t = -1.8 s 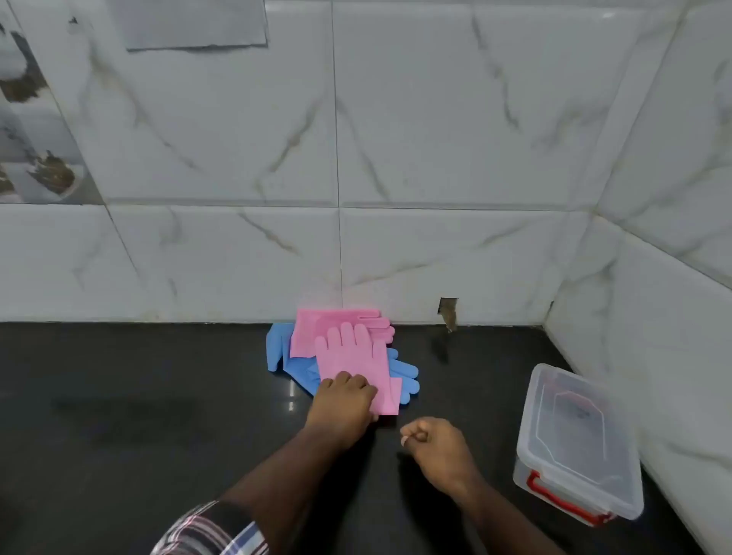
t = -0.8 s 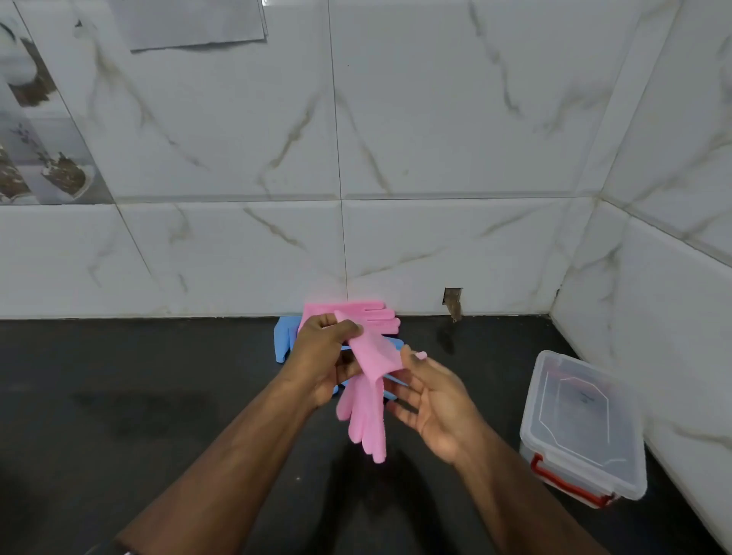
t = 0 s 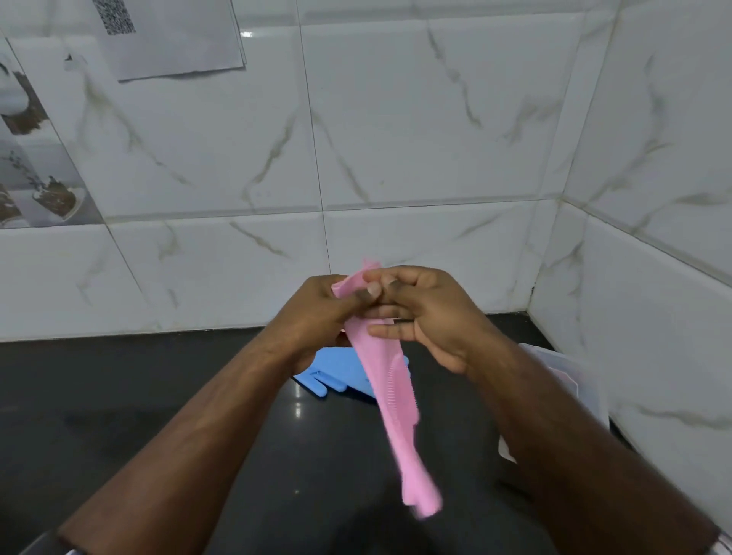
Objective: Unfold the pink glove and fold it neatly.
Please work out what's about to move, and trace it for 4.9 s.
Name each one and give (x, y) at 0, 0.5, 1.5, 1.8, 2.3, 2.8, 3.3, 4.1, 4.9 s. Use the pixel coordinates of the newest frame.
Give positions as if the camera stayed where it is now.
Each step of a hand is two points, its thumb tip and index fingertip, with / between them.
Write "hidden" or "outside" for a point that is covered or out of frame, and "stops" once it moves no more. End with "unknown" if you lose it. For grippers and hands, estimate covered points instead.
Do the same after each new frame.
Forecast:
pink rubber glove: (389, 383) (381, 355) (363, 445) (364, 446) (368, 460) (363, 496) (368, 504) stops
pink rubber glove: (324, 331) (324, 331) (324, 331) (324, 331) (324, 331) (324, 331) (324, 331) (324, 331) (342, 289)
left hand: (377, 283)/(383, 292) (361, 283)/(364, 277) (274, 415)/(268, 407) (311, 495)/(317, 478) (298, 505)/(303, 506) (298, 532)/(300, 506) (306, 519)/(304, 467) (325, 378)/(330, 372) (322, 273)/(323, 278)
right hand: (378, 282)/(363, 283) (399, 300)/(401, 294) (418, 385)/(420, 366) (421, 474)/(414, 464) (431, 490)/(419, 479) (434, 513)/(421, 474) (424, 511)/(411, 456) (393, 382)/(389, 392) (384, 346)/(381, 345)

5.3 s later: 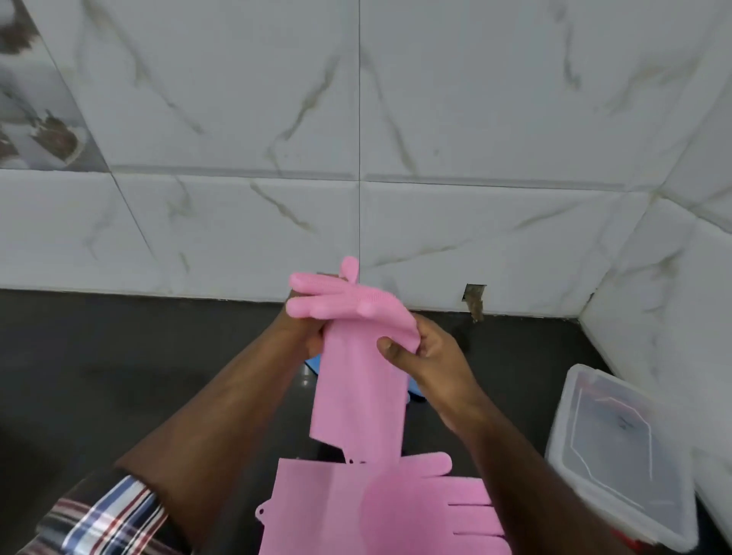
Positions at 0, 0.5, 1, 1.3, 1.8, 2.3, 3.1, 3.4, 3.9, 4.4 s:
pink rubber glove: (361, 349) (370, 414) (372, 416) (378, 494) (389, 530) (387, 481) (419, 451) (398, 462) (405, 528) (386, 508)
right hand: (379, 343)/(384, 314) (404, 362)/(393, 348) (403, 498)/(379, 405) (405, 361)/(386, 388) (399, 455)/(390, 464) (389, 395)/(381, 367) (430, 364)/(424, 361) (434, 365)/(431, 357) (520, 462)/(517, 443) (478, 493)/(483, 460)

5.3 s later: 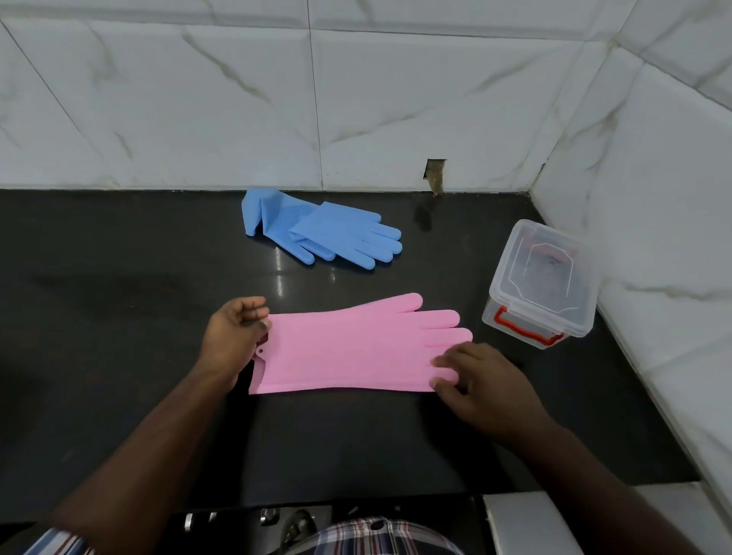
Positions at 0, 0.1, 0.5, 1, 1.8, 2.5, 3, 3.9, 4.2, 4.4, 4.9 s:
pink rubber glove: (359, 348) (360, 347) (356, 348) (358, 342) (355, 346) (352, 340) (350, 346) (350, 344) (342, 346) stops
left hand: (265, 322)/(262, 300) (263, 325)/(262, 305) (272, 319)/(273, 314) (261, 312)/(263, 315) (259, 320)/(262, 308) (255, 307)/(257, 321) (264, 310)/(258, 321) (255, 319)/(255, 323) (250, 314)/(251, 319) (247, 315)/(247, 322) (312, 340)/(316, 310)
right hand: (434, 380)/(430, 361) (441, 368)/(439, 353) (450, 328)/(457, 307) (457, 319)/(452, 303) (411, 299)/(410, 304) (298, 382)/(294, 363) (286, 381)/(280, 370) (295, 365)/(287, 354) (368, 330)/(369, 307) (365, 334)/(367, 308) (360, 331)/(359, 303)

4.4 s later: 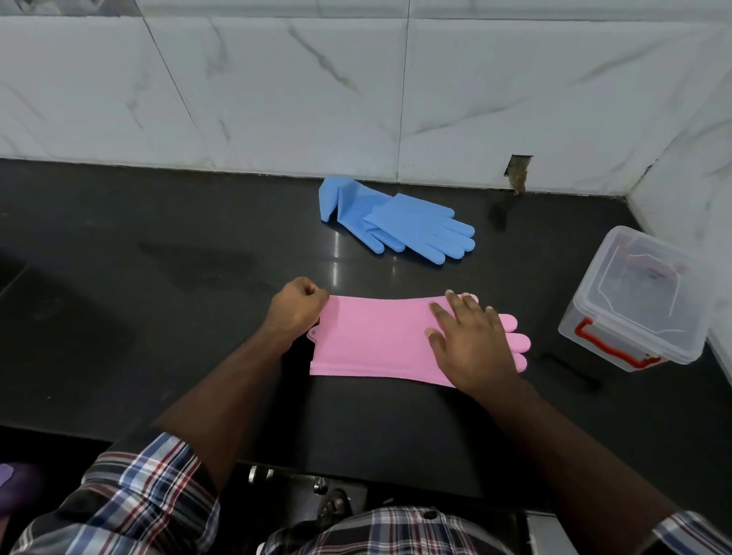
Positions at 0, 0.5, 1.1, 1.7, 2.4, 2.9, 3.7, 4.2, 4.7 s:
pink rubber glove: (398, 371) (398, 371) (398, 371) (398, 371) (389, 342) (417, 334) (471, 338) stops
pink rubber glove: (409, 336) (409, 336) (409, 336) (409, 336) (403, 334) (420, 328) (458, 330) (465, 334) (468, 339)
left hand: (320, 295)/(319, 302) (379, 327)/(384, 299) (390, 340)/(383, 301) (318, 298)/(326, 305) (311, 294)/(326, 303) (335, 281)/(346, 278) (472, 272)/(478, 275) (493, 282)/(493, 281) (433, 302)/(438, 291)
right hand: (431, 328)/(434, 303) (427, 324)/(427, 296) (425, 327)/(430, 298) (324, 363)/(328, 362) (326, 362)/(317, 353) (342, 339)/(343, 335) (498, 360)/(484, 343) (518, 366)/(506, 350) (520, 369)/(508, 348)

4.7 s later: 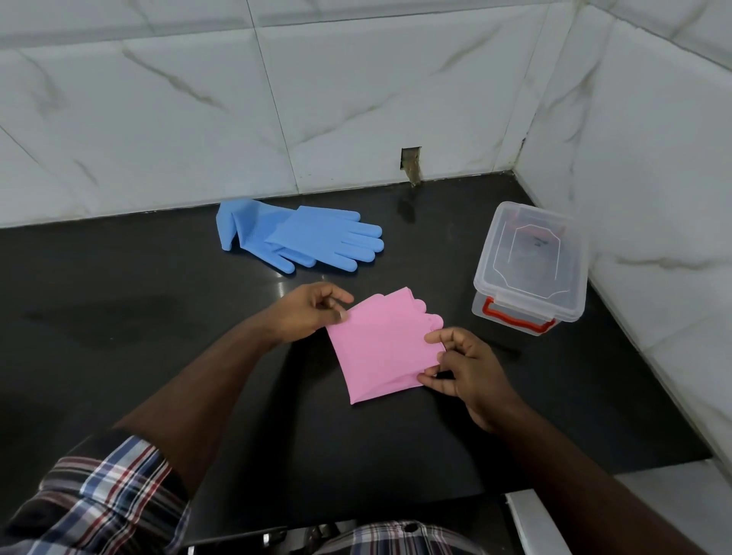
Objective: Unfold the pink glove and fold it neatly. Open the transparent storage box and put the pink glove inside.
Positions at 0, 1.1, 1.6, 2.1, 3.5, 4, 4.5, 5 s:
pink rubber glove: (387, 350) (368, 351) (368, 351) (368, 351) (281, 349) (276, 361) (241, 359) (289, 349)
pink rubber glove: (384, 346) (365, 346) (365, 346) (365, 346) (283, 353) (277, 365) (243, 365) (295, 352)
left hand: (346, 315)/(351, 301) (365, 350)/(359, 318) (359, 354)/(339, 316) (343, 360)/(351, 325) (257, 319)/(271, 325) (251, 339)/(236, 307) (333, 320)/(314, 274) (467, 272)/(443, 239)
right hand: (440, 361)/(424, 343) (372, 342)/(364, 314) (371, 343)/(367, 306) (374, 343)/(369, 308) (308, 332)/(308, 314) (309, 336)/(334, 313) (347, 324)/(353, 291) (540, 265)/(545, 238)

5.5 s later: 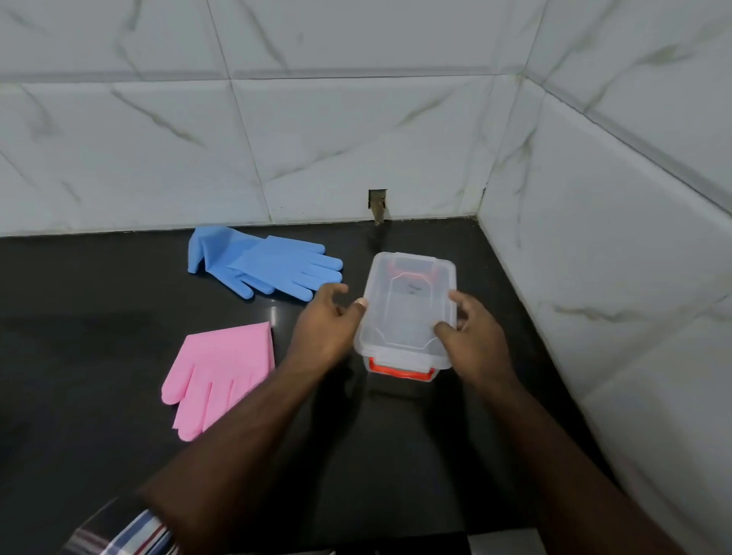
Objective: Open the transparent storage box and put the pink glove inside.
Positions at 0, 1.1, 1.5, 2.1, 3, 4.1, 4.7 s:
pink rubber glove: (220, 373) (220, 373) (220, 373) (220, 373) (220, 373) (220, 373) (171, 379)
pink rubber glove: (224, 377) (224, 377) (224, 377) (224, 377) (224, 377) (224, 377) (170, 383)
transparent storage box with red latches: (406, 320) (344, 340) stops
transparent box lid: (407, 309) (343, 331) (343, 330) (345, 325) (421, 263) (449, 349) (449, 349)
left hand: (362, 296)/(345, 285) (302, 296)/(293, 281) (301, 295)/(289, 282) (302, 295)/(289, 283) (355, 275)/(364, 256) (265, 288)/(270, 272) (197, 332)/(194, 344)
right hand: (438, 326)/(449, 293) (370, 276)/(365, 285) (372, 277)/(365, 289) (375, 312)/(370, 302) (466, 243)/(450, 248) (465, 302)/(469, 291) (210, 353)/(219, 331)

